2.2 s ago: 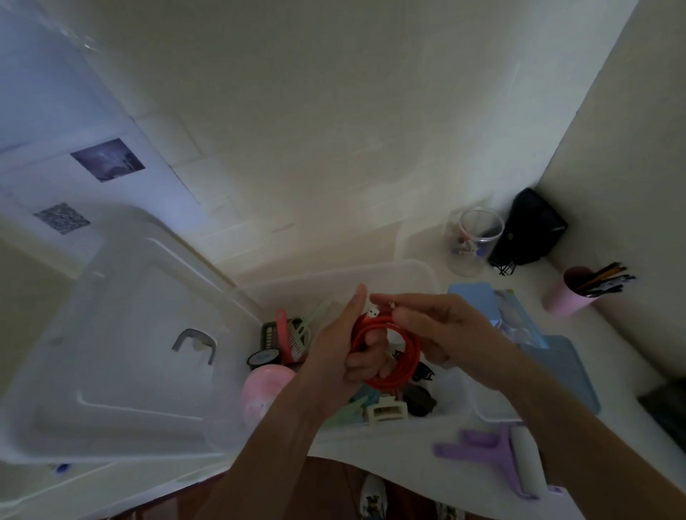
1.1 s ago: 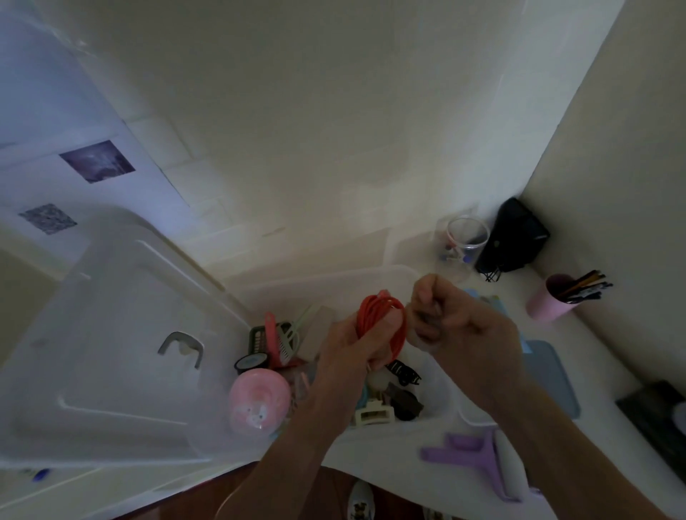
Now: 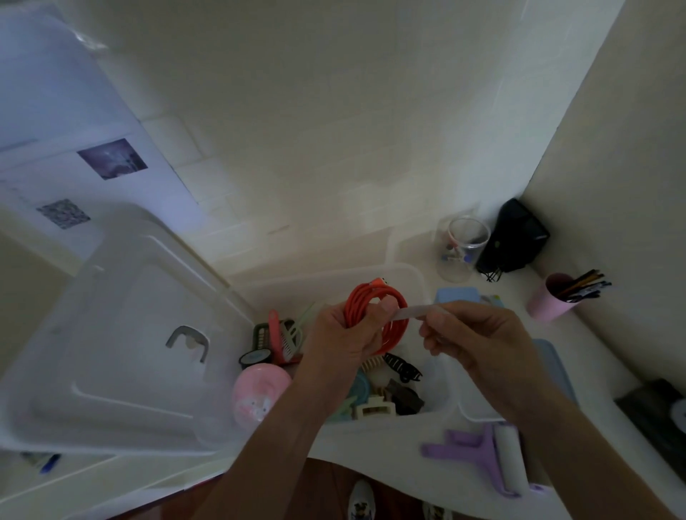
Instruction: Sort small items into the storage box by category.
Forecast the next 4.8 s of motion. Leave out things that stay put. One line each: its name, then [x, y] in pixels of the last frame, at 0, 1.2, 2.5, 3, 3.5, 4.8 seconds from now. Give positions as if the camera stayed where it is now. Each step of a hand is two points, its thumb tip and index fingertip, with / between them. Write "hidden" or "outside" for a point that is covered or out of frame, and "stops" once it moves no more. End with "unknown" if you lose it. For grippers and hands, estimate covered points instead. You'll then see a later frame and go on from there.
coiled red cable: [375, 314] [402, 304] [407, 324] [405, 333] [404, 324] [411, 366]
left hand: [390, 300]/[373, 340] [398, 308]/[409, 291] [395, 306]/[413, 297] [392, 306]/[418, 306] [397, 327]/[412, 296] [402, 341]/[416, 341]
right hand: [441, 317]/[419, 317] [406, 319]/[396, 324] [426, 348]/[419, 342] [424, 369]/[411, 338] [415, 375]/[409, 345] [426, 323]/[421, 314]

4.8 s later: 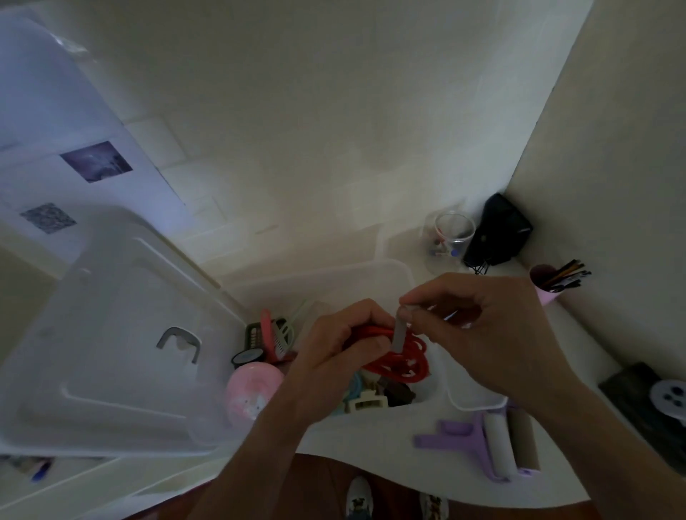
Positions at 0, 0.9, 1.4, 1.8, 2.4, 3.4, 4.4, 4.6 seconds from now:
coiled red cable: [394, 354] [392, 339] [394, 334] [401, 342] [402, 344] [462, 379] [491, 390] [540, 381]
left hand: [386, 330]/[399, 330] [375, 299]/[389, 304] [380, 293]/[382, 319] [388, 299]/[391, 316] [365, 296]/[385, 314] [452, 372]/[456, 369] [475, 376]/[481, 394] [525, 397]/[521, 389]
right hand: [407, 311]/[402, 303] [396, 316]/[386, 329] [401, 328]/[395, 293] [390, 320]/[395, 301] [423, 296]/[401, 299] [478, 365]/[461, 352] [513, 399]/[499, 391] [558, 388]/[553, 389]

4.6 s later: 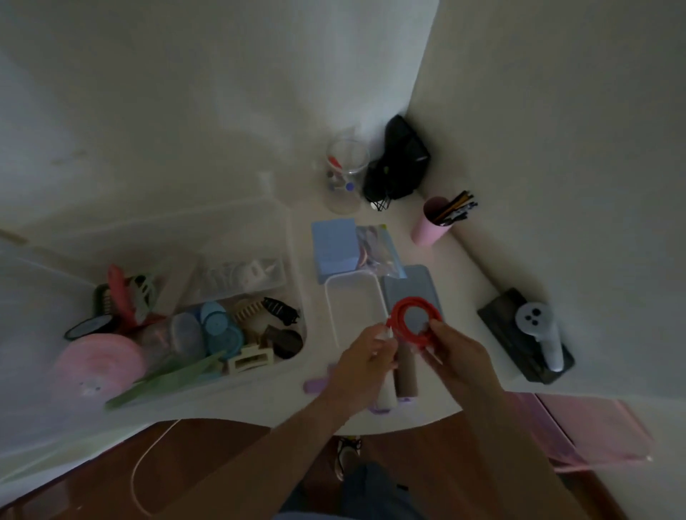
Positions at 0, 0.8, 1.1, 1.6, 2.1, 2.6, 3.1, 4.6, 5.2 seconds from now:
coiled red cable: [415, 321] [410, 302] [444, 299] [474, 285] [481, 292] [523, 268] [446, 323] [410, 307] [395, 309]
grey-blue container lid: [412, 295] [417, 292] [443, 291] [473, 278] [480, 281] [532, 263] [458, 307] hidden [445, 317]
clear container with blue and grey cables: [412, 306] [411, 304] [429, 304] [445, 292] [430, 314] [429, 311] [421, 330] [411, 333] [397, 333]
left hand: [396, 340]/[395, 332] [360, 353]/[357, 320] [366, 350]/[367, 319] [446, 274]/[423, 251] [431, 296]/[426, 274] [424, 295]/[427, 293] [410, 300]/[418, 306] [414, 304]/[404, 301] [392, 313]/[387, 307]
right hand: [429, 327]/[427, 327] [385, 333]/[413, 284] [424, 328]/[442, 280] [457, 316]/[455, 261] [466, 326]/[462, 270] [497, 294]/[520, 246] [430, 334]/[451, 305] [424, 292]/[427, 296] [432, 343]/[463, 325]

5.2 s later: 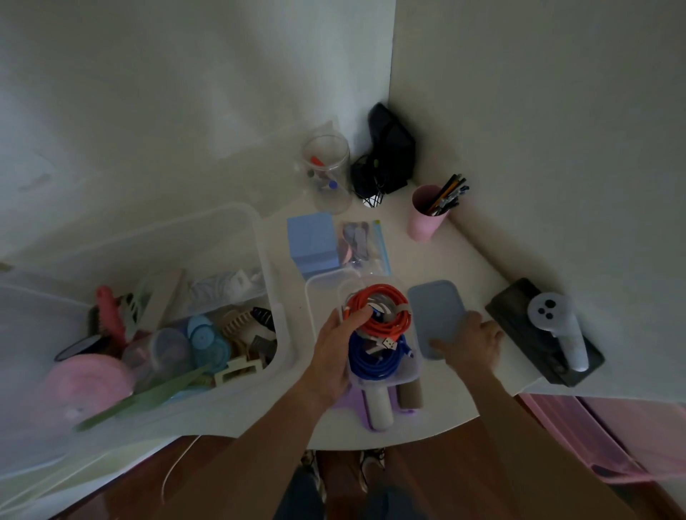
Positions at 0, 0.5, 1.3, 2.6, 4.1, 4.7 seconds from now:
coiled red cable: [378, 311] [363, 319] hidden hidden hidden hidden
grey-blue container lid: [437, 316] [389, 307] [369, 331] [392, 340] [352, 309] [331, 280]
clear container with blue and grey cables: [381, 337] [367, 348] [368, 344] [390, 351] [350, 318] [330, 307]
left hand: [373, 315]/[372, 308] [372, 317]/[365, 317] [312, 304]/[357, 307] [355, 314]/[343, 342] [345, 276]/[314, 300] [322, 337]/[316, 247]
right hand: [432, 345]/[467, 323] [381, 347]/[399, 335] [393, 337]/[406, 319] [420, 314]/[423, 304] [356, 300]/[383, 271] [341, 338]/[340, 285]

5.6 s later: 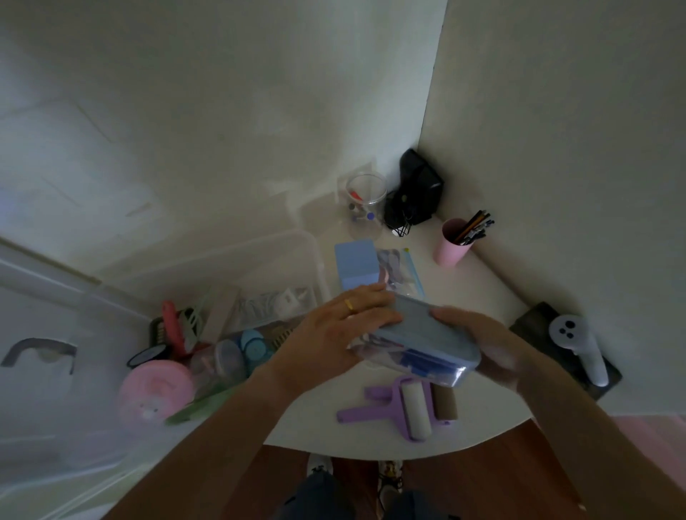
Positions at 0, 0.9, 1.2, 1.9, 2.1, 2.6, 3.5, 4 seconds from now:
clear container with blue and grey cables: [416, 353] [426, 331] [419, 332] stops
black hair clip: [313, 335] [313, 335] [313, 335] [293, 331] [294, 342] [276, 340] [261, 311] [287, 315]
small flat clear case: [219, 315] [219, 315] [219, 315] [219, 315] [219, 315] [216, 313] [198, 289] [244, 307]
left hand: [382, 337]/[394, 305] [382, 379]/[372, 348] [383, 359]/[380, 333] [210, 373]/[205, 352] [210, 374]/[205, 352] [189, 342]/[182, 331] [178, 296]/[188, 299] [207, 299]/[221, 307]
right hand: [435, 306]/[419, 316] [444, 329]/[447, 329] [414, 313]/[423, 304] [294, 344]/[301, 338] [296, 347]/[302, 334] [267, 338]/[284, 335] [235, 295]/[242, 286] [259, 293]/[269, 283]

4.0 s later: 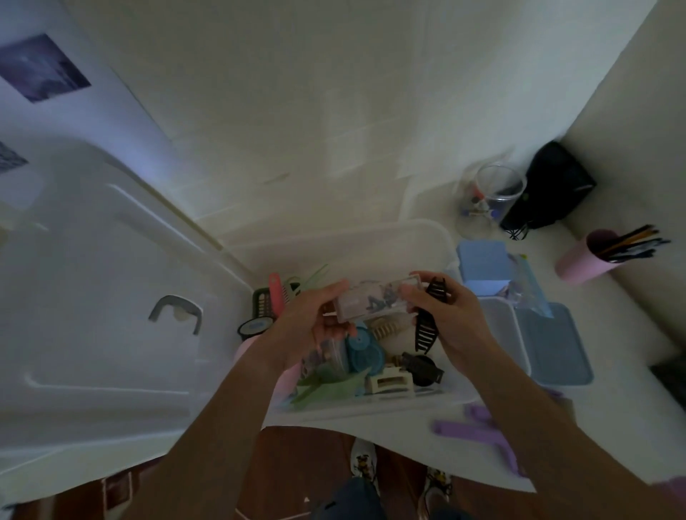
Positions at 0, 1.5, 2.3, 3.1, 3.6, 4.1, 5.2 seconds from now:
black hair clip: [430, 316] [558, 356] [604, 330] [448, 315] [447, 323] [439, 317] [469, 284]
small flat clear case: [376, 299] [613, 377] [613, 377] [613, 377] [613, 377] [613, 377] hidden
empty clear plastic container: [502, 335] [502, 335] [583, 298] [391, 303] [367, 281] [371, 282] [378, 283]
left hand: [348, 285]/[359, 296] [487, 367]/[453, 360] [521, 341]/[517, 323] [388, 283]/[377, 267] [363, 253]/[379, 260] [371, 254]/[374, 257] [426, 336]/[358, 249]
right hand: [405, 288]/[410, 278] [546, 357]/[551, 347] [567, 327]/[601, 282] [392, 320]/[440, 293] [397, 340]/[407, 323] [391, 329]/[404, 314] [419, 290]/[426, 283]

